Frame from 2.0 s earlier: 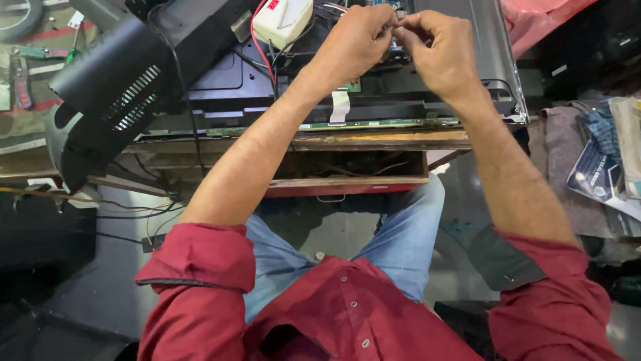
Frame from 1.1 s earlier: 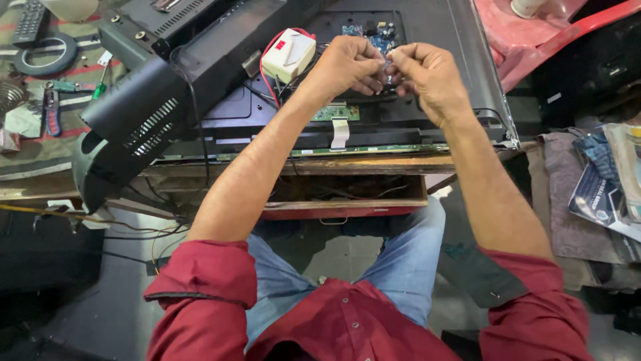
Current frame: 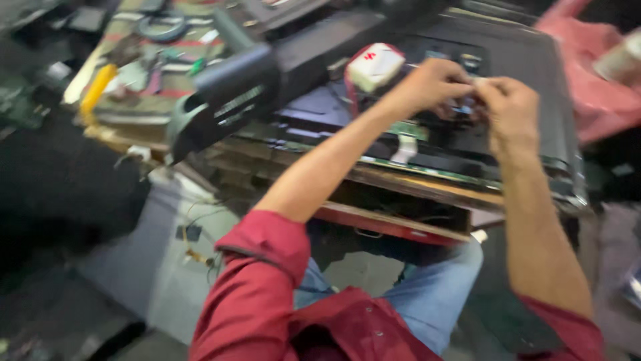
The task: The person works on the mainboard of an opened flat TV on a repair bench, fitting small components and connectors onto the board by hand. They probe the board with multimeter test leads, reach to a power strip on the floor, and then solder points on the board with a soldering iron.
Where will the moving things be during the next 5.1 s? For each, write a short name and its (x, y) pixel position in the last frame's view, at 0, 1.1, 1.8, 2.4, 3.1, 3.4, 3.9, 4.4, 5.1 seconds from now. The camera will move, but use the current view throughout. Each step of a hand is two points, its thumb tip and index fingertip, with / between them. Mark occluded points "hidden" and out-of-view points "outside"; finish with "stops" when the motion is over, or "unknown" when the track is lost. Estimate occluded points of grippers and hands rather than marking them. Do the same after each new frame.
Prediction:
wire cutters with red-blue handles: (157, 68) (157, 68) (157, 68) (157, 68) (157, 68) (157, 68) (156, 53) (202, 40) (312, 8)
short thin wire: (474, 84) hidden (460, 84) (462, 96) (479, 87) (478, 86) (475, 83) (473, 80) hidden
left hand: (473, 86)/(474, 89) (467, 70)/(464, 62) (451, 88)/(458, 88) (428, 71)/(436, 58) (96, 39)/(92, 42) (150, 84)/(144, 82) (149, 66)/(147, 71) (146, 29)/(107, 4) (227, 28)/outside
right hand: (481, 81)/(475, 86) (472, 77)/(469, 91) (466, 91)/(463, 85) (466, 101)/(466, 96) (494, 84)/(485, 87) (482, 62)/(475, 71) (467, 72)/(458, 76) (488, 79)/(477, 82) (505, 75)/(453, 61)

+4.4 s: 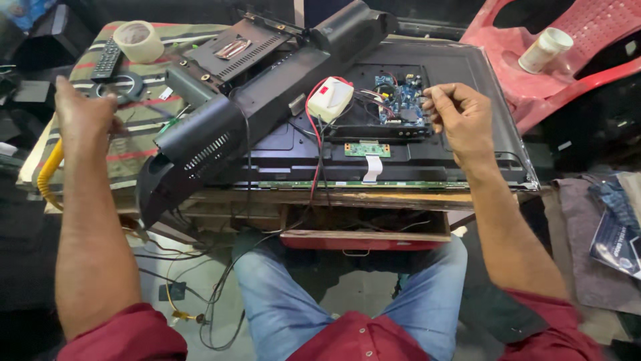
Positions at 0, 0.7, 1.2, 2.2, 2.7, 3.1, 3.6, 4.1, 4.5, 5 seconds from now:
wire cutters with red-blue handles: (167, 99) (272, 57) (478, 156) (462, 156) (451, 150) (445, 142) (444, 141) (444, 142) (445, 142) (464, 144)
short thin wire: (423, 93) hidden hidden hidden (434, 118) (434, 120) (437, 117) (437, 117) (439, 117) hidden
left hand: (116, 97)/(75, 80) (200, 86)/(190, 60) (405, 140)/(404, 129) (421, 135)/(430, 131) (432, 113)/(429, 117) (433, 113)/(429, 117) (435, 112)/(432, 116) (435, 110)/(432, 115) (438, 113)/(435, 117) (441, 107)/(440, 109)
right hand: (435, 90)/(427, 94) (447, 86)/(403, 81) (451, 174)/(457, 138) (458, 176)/(467, 145) (448, 167)/(453, 138) (442, 162)/(450, 132) (440, 160)/(446, 127) (441, 159)/(445, 129) (441, 158)/(445, 126) (459, 159)/(468, 130)

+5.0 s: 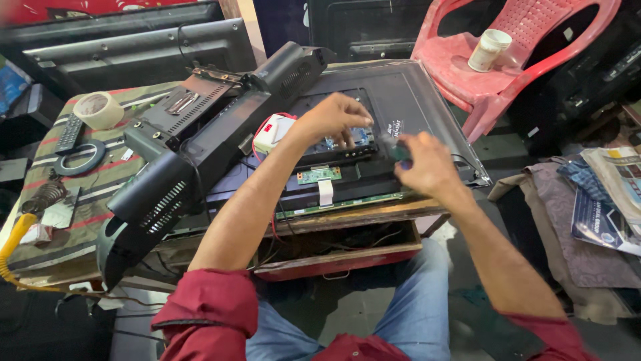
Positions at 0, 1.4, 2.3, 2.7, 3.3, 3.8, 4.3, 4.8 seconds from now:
wire cutters with red-blue handles: (399, 152) (395, 128) stops
short thin wire: hidden (349, 134) (353, 123) (353, 124) (358, 127) (362, 130) (361, 130) (361, 125)
left hand: (366, 123)/(368, 124) (349, 142)/(347, 136) (348, 130)/(350, 126) (349, 129)/(351, 125) (355, 135)/(355, 131) (357, 134)/(360, 132) (358, 134)/(359, 133) (357, 127)/(360, 125)
right hand: (398, 168)/(401, 138) (353, 137)/(354, 126) (355, 123)/(361, 107) (356, 122)/(361, 110) (352, 150)/(353, 140) (368, 138)/(365, 126) (367, 143)/(369, 139) (365, 136)/(369, 136)

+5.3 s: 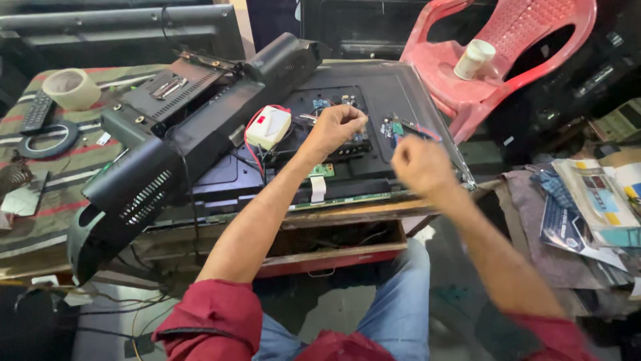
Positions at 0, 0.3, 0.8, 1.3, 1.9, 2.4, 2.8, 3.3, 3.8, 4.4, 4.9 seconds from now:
short thin wire: (367, 119) (366, 117) (366, 117) (361, 114) (367, 115) (367, 122) (366, 117) (359, 113) (353, 109) (356, 108) (360, 109)
left hand: (363, 121)/(364, 124) (362, 118)/(362, 121) (361, 116)/(363, 119) (360, 115)/(363, 117) (364, 117)/(362, 117) (361, 115)/(359, 115) (363, 115)/(361, 117) (364, 115)/(364, 116) (351, 106)/(351, 111) (357, 108)/(358, 111) (358, 109)/(357, 111)
right hand: (395, 153)/(401, 158) (385, 137)/(389, 142) (370, 119)/(376, 112) (364, 115)/(375, 105) (369, 115)/(380, 103) (369, 128)/(372, 119) (367, 123)/(365, 117) (364, 125)/(369, 127) (407, 102)/(409, 107) (357, 108)/(373, 98) (362, 109)/(373, 97)

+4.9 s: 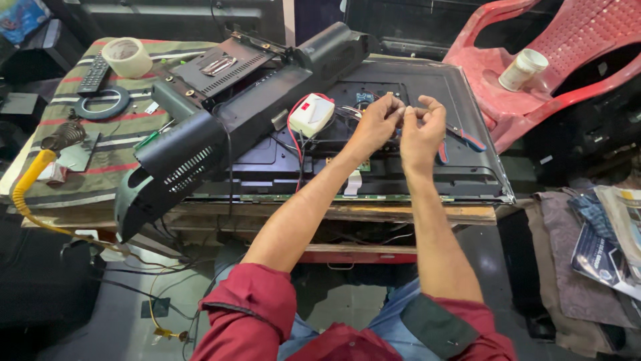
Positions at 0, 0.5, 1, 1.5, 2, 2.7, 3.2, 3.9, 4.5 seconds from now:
short thin wire: (407, 109) (405, 117) (466, 142) (330, 209) (192, 276) (243, 248) (376, 241) hidden hidden
left hand: (404, 108)/(403, 111) (399, 111)/(397, 112) (406, 137)/(409, 134) (358, 346)/(360, 332) outside (34, 329)/(47, 326) (127, 284)/(135, 285) (324, 262)/(325, 254) (334, 255)/(323, 243)
right hand: (409, 109)/(422, 98) (406, 115)/(420, 99) (477, 143)/(479, 133) (428, 158)/(415, 167) (206, 268)/(204, 270) (265, 242)/(263, 246) (387, 241)/(380, 252) (343, 243)/(345, 237) (399, 265)/(392, 256)

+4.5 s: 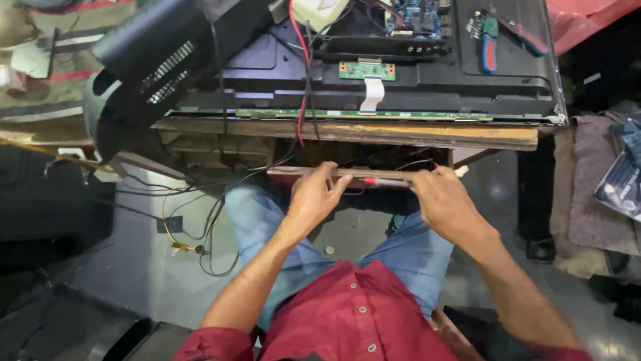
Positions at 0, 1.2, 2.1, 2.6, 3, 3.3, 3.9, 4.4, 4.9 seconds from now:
red-tipped multimeter probe: (389, 183) (548, 199) (478, 23) (476, 3) (466, 18) (449, 21) (439, 19) (431, 20) outside
grey multimeter probe with black lead: hidden hidden (369, 81) (357, 49) (365, 61) (370, 62) (378, 79) (345, 28) (345, 14)
left hand: (346, 180)/(334, 168) (420, 166)/(424, 160) (387, 66)/(397, 42) (379, 38)/(384, 9) (388, 51)/(396, 20) (392, 54)/(402, 35) (378, 70)/(396, 30) (370, 26)/(373, 21) (372, 19)/(374, 23)
right hand: (417, 192)/(410, 182) (529, 210)/(554, 195) (437, 38)/(450, 21) (437, 20)/(445, 11) (431, 37)/(435, 26) (419, 46)/(423, 37) (416, 47)/(418, 33) (410, 45)/(410, 34) outside

